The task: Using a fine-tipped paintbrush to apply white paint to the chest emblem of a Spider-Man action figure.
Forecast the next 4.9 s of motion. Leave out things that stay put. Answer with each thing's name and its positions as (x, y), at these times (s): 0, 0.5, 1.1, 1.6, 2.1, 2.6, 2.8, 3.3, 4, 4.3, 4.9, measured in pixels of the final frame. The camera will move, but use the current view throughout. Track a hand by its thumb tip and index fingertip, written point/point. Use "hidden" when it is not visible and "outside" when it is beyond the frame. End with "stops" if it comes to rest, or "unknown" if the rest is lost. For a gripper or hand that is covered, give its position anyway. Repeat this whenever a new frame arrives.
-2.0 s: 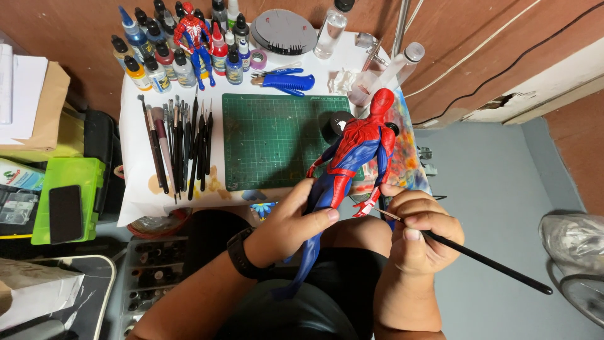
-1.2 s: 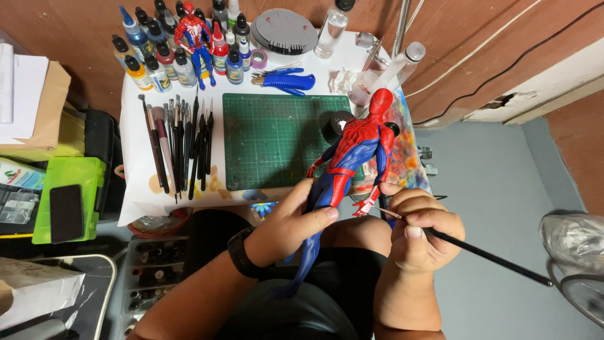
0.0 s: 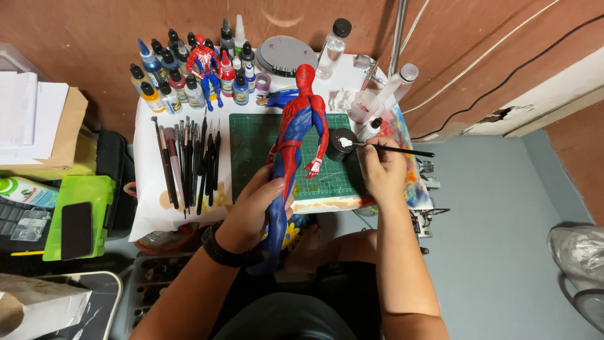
large Spider-Man action figure: (290, 146) (297, 149) (328, 176) stops
long black fine-tipped paintbrush: (393, 149) (450, 179) (442, 190) (440, 206) stops
left hand: (285, 180)/(291, 168) (292, 184)/(301, 166) (316, 208)/(322, 204) (319, 211)/(323, 208) (325, 208)/(328, 202) stops
right hand: (372, 147)/(371, 143) (417, 172)/(418, 166) (398, 204)/(397, 198) (396, 210)/(395, 205) (402, 203)/(400, 199) (397, 206)/(398, 202) stops

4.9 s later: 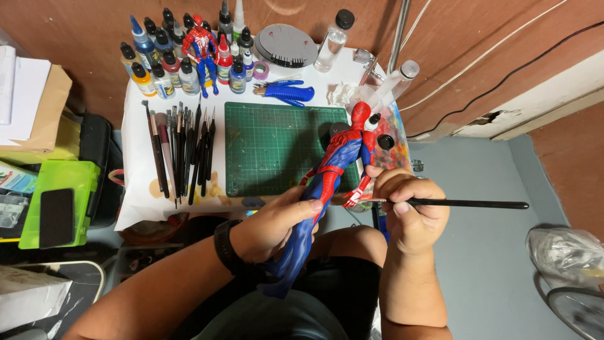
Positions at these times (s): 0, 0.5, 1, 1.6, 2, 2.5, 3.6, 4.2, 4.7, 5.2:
long black fine-tipped paintbrush: (444, 203) (444, 203) (445, 202) (446, 202) (445, 202) (445, 202) (446, 202) (446, 202) (447, 202) (452, 190)
right hand: (396, 204)/(394, 201) (398, 205)/(395, 201) (398, 205)/(396, 200) (398, 206)/(397, 201) (398, 205)/(397, 202) (398, 205)/(396, 201) (400, 207)/(397, 202) (399, 207)/(397, 201) (400, 207)/(398, 201) (423, 198)/(421, 193)

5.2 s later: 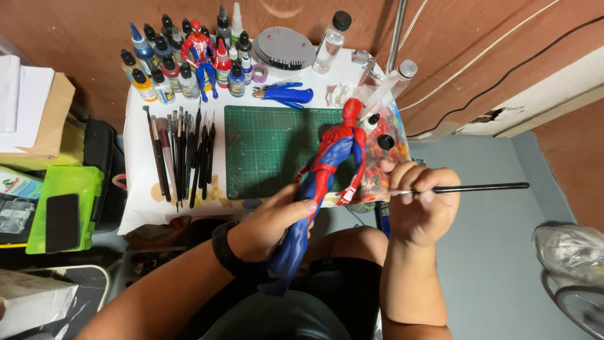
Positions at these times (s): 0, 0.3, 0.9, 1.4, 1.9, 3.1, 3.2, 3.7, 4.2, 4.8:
large Spider-Man action figure: (322, 169) (292, 155) (287, 155) (301, 166) (323, 185) stops
long black fine-tipped paintbrush: (451, 189) (414, 158) (387, 147) (441, 196) (442, 203) (433, 204) stops
left hand: (316, 204)/(318, 198) (291, 193)/(294, 179) (287, 193)/(287, 177) (294, 199)/(303, 192) (307, 212)/(320, 222) (312, 212)/(315, 223) stops
right hand: (421, 197)/(420, 192) (381, 152)/(380, 150) (366, 142)/(365, 140) (406, 195)/(406, 187) (398, 213)/(397, 207) (387, 211)/(382, 208) (385, 211)/(381, 208) (386, 209)/(381, 207) (387, 207)/(383, 204) (387, 212)/(384, 209)

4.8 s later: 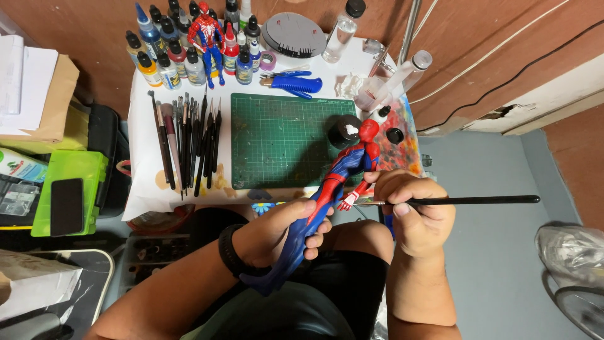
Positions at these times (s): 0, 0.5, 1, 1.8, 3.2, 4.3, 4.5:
large Spider-Man action figure: (334, 178) (335, 179) (335, 179) (335, 178) (334, 180) (282, 146) (282, 144)
long black fine-tipped paintbrush: (447, 200) (449, 200) (449, 199) (449, 197) (450, 192) (402, 143) (396, 140)
left hand: (320, 204)/(322, 217) (320, 204)/(324, 216) (321, 203)/(325, 216) (320, 205)/(326, 217) (321, 206)/(328, 217) (282, 183)/(281, 165) (283, 182)/(281, 163)
right hand: (398, 207)/(394, 203) (399, 205)/(394, 200) (401, 203)/(397, 200) (400, 202)/(396, 198) (405, 198)/(402, 194) (380, 137)/(379, 133) (377, 134)/(375, 131)

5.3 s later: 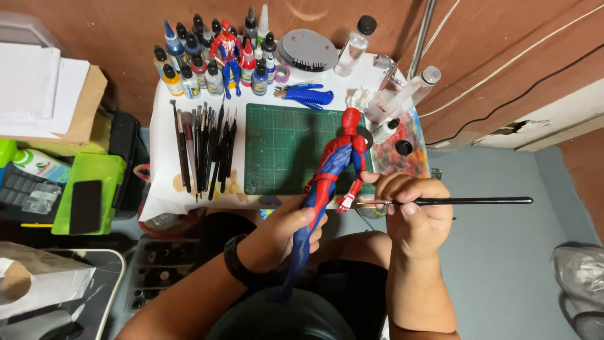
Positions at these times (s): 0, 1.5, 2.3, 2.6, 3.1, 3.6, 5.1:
large Spider-Man action figure: (325, 178) (332, 189) stops
left hand: (319, 210)/(324, 211) (321, 220)/(325, 227) (321, 218)/(326, 227) (322, 218)/(324, 229) (321, 218)/(326, 227) (322, 219)/(327, 227) (323, 222)/(322, 229)

